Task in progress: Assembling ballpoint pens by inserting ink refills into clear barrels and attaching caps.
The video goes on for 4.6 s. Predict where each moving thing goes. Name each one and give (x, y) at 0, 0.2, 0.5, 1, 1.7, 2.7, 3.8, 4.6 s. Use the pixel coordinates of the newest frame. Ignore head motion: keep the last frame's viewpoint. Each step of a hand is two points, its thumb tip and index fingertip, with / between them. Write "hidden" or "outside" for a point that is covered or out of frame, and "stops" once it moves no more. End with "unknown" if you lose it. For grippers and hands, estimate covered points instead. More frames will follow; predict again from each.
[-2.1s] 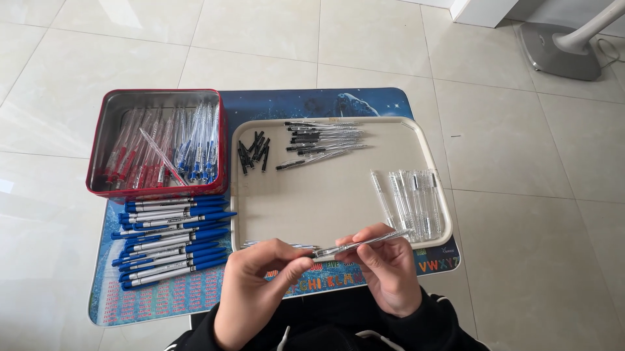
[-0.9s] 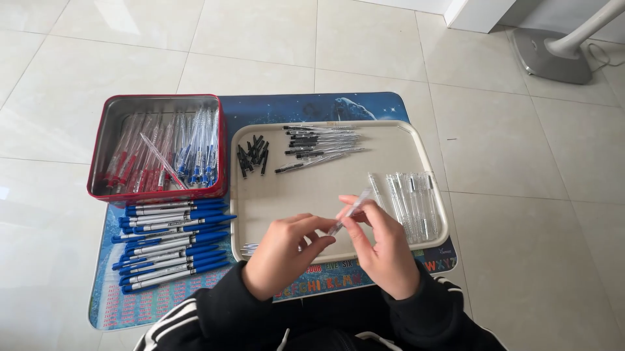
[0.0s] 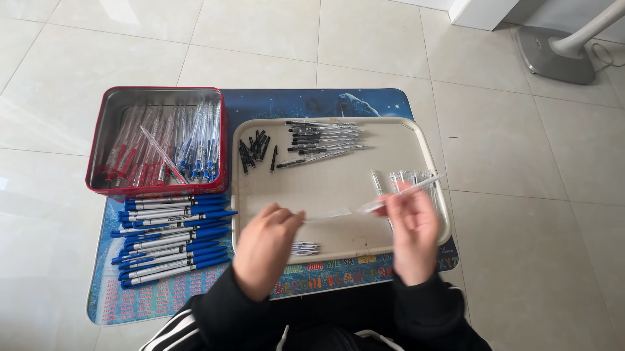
clear pen barrel: (400, 193) (395, 197) (379, 190) hidden hidden hidden hidden hidden
thin ink refill: (320, 216) (282, 232) hidden hidden hidden hidden hidden hidden
black pen cap: (291, 163) (291, 163) (291, 163) (306, 189) (336, 243) hidden hidden hidden
clear pen barrel: (320, 157) (320, 157) (320, 157) (322, 156) (373, 237) (371, 217) (374, 195) hidden
thin ink refill: (320, 157) (320, 157) (320, 157) (322, 156) (371, 238) (367, 217) (310, 237) hidden
left hand: (291, 226)/(303, 213) (253, 236)/(269, 226) (281, 252)/(276, 242) (279, 162)/(285, 165) (323, 257)/(323, 249) (266, 177)/(269, 176) (295, 236)/(302, 240) (314, 161)/(318, 157)
right hand: (393, 198)/(392, 191) (392, 203)/(399, 178) (367, 214)/(373, 201) (356, 219)/(371, 191) (363, 237)/(353, 232) (352, 217)/(345, 216) (369, 210)/(377, 203) (377, 213)/(378, 211)

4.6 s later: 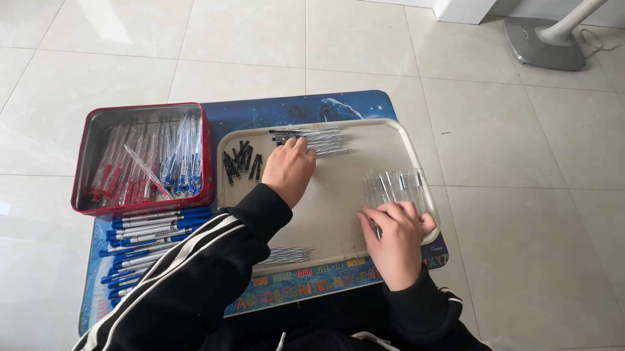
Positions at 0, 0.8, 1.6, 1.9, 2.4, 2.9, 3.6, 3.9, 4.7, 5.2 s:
black pen cap: hidden (307, 248) (277, 237) hidden hidden hidden hidden hidden hidden hidden
clear pen barrel: (330, 152) (335, 239) (353, 219) (363, 217) (350, 212) (368, 200) (360, 198) stops
thin ink refill: (330, 152) (332, 240) (336, 225) (344, 222) (333, 218) (311, 220) (280, 225) stops
black pen cap: hidden (285, 156) (285, 156) (285, 156) (285, 156) (285, 156) (285, 156) (290, 175) (314, 254) (311, 248)
clear pen barrel: hidden (313, 151) (313, 151) (313, 151) (313, 151) (313, 151) (313, 151) (319, 167) (346, 239) (345, 242)
thin ink refill: hidden (313, 151) (313, 151) (313, 151) (313, 151) (313, 151) (313, 151) (319, 167) (344, 240) (343, 242)
left hand: (299, 167)/(303, 163) (295, 265)/(287, 255) (264, 259)/(258, 254) (227, 189)/(233, 188) (303, 233)/(307, 222) (278, 223)/(288, 222) (285, 234)/(277, 234) (275, 149)/(282, 152) (299, 271)/(296, 262) (287, 252)/(284, 261)
right hand: (363, 214)/(365, 213) (339, 241)/(326, 235) (360, 221)/(350, 216) (363, 219)/(354, 216) (336, 219)/(332, 216) (356, 206)/(353, 190) (363, 217)/(375, 188) (355, 220)/(373, 187) (339, 244)/(339, 240) (341, 245)/(338, 239)

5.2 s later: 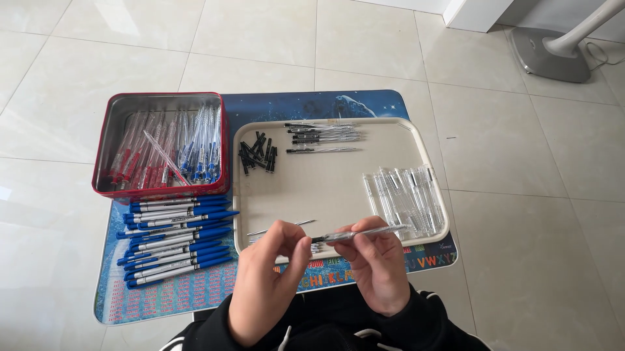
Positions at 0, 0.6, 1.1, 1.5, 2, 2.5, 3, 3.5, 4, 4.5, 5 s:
clear pen barrel: (364, 233) (386, 226) (353, 211) (350, 219) (374, 207) (387, 204) (414, 179) (588, 230) (450, 219) (362, 219) (376, 196)
thin ink refill: (362, 233) (382, 226) (353, 211) (349, 219) (362, 211) hidden hidden hidden hidden hidden hidden
left hand: (307, 241)/(304, 250) (240, 173)/(249, 169) (304, 217)/(304, 216) (283, 233)/(297, 226) (317, 232)/(318, 218) (259, 225)/(272, 215) (277, 224)/(274, 218) (307, 233)/(312, 237) (391, 258)/(392, 261) (380, 130)/(377, 132) (391, 120)/(383, 124)
right hand: (357, 237)/(354, 231) (363, 230)/(361, 227) (340, 221)/(340, 219) (338, 225)/(334, 219) (354, 215)/(345, 212) (384, 209)/(376, 206) (400, 195)/(395, 186) (564, 245)/(558, 229) (444, 221)/(444, 220) (360, 228)/(366, 230) (368, 219)/(370, 199)

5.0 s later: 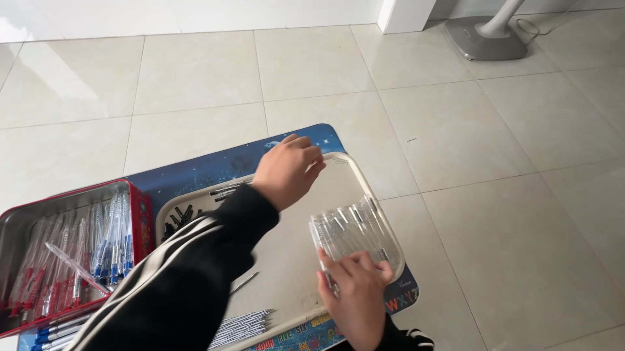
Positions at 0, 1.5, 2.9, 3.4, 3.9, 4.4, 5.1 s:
clear pen barrel: hidden (293, 332) (288, 282) (316, 273) (354, 246) (308, 247) (296, 256)
thin ink refill: hidden (291, 333) (283, 283) (307, 277) (219, 278) (250, 293) hidden
left hand: (322, 162)/(315, 167) outside (267, 308)/(266, 288) (278, 304)/(281, 295) (185, 301)/(190, 296) (252, 312)/(247, 291) (237, 229)/(236, 228)
right hand: (321, 273)/(317, 252) (304, 323)/(291, 319) (276, 287)/(279, 284) (308, 272)/(302, 278) (351, 242)/(341, 232) (306, 264)/(308, 245) (298, 269)/(310, 262)

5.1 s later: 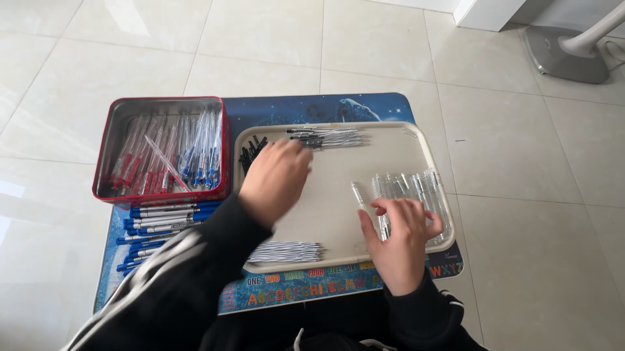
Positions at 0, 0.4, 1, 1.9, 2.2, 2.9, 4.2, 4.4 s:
black pen cap: hidden hidden (340, 241) (284, 206) hidden hidden hidden hidden
clear pen barrel: hidden (342, 154) (376, 232) (385, 226) (390, 224) (385, 200) hidden hidden
thin ink refill: hidden (342, 154) (374, 233) (382, 226) (386, 224) (328, 210) hidden hidden
left hand: (306, 166)/(304, 166) (314, 154)/(319, 160) (323, 252)/(321, 240) (274, 230)/(274, 234) (266, 162)/(269, 167) (298, 218)/(299, 216) (287, 134)/(296, 141) (283, 139)/(295, 150)
right hand: (359, 214)/(372, 211) (376, 218)/(381, 223) (377, 235)/(366, 226) (390, 229)/(385, 221) (392, 227)/(384, 222) (380, 203)/(368, 201) (358, 225)/(366, 208) (360, 225)/(365, 213)

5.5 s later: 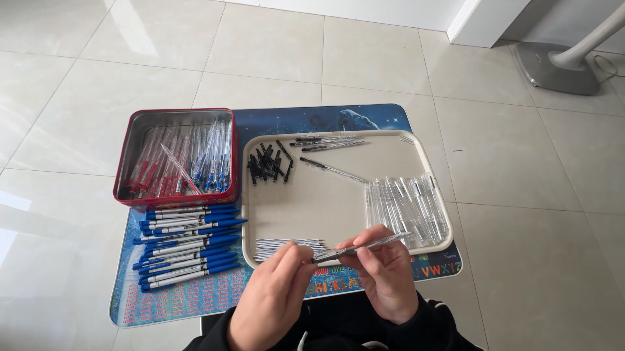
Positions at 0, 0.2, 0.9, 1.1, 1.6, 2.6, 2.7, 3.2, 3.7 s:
black pen cap: (328, 256) (333, 254) (296, 238) (287, 213) (325, 180) stops
clear pen barrel: (365, 247) (365, 243) (380, 229) (381, 221) (375, 216) (368, 223) hidden hidden hidden
thin ink refill: (363, 247) (363, 244) (350, 232) (325, 224) (326, 218) (316, 225) (302, 218) (292, 222) (297, 221)
left hand: (311, 266)/(310, 268) (314, 264)/(317, 255) (273, 238)/(281, 238) (277, 184)/(278, 186) (312, 235)/(313, 212) (282, 231)/(289, 228) (277, 225)/(282, 224) (270, 226)/(273, 226) (307, 252)/(296, 235)
right hand: (358, 248)/(357, 245) (350, 249)/(352, 243) (375, 232)/(373, 224) (379, 222)/(378, 216) (365, 217)/(365, 215) (364, 229)/(359, 229) (382, 212)/(378, 207) (401, 146)/(411, 149) (408, 209)/(409, 202)

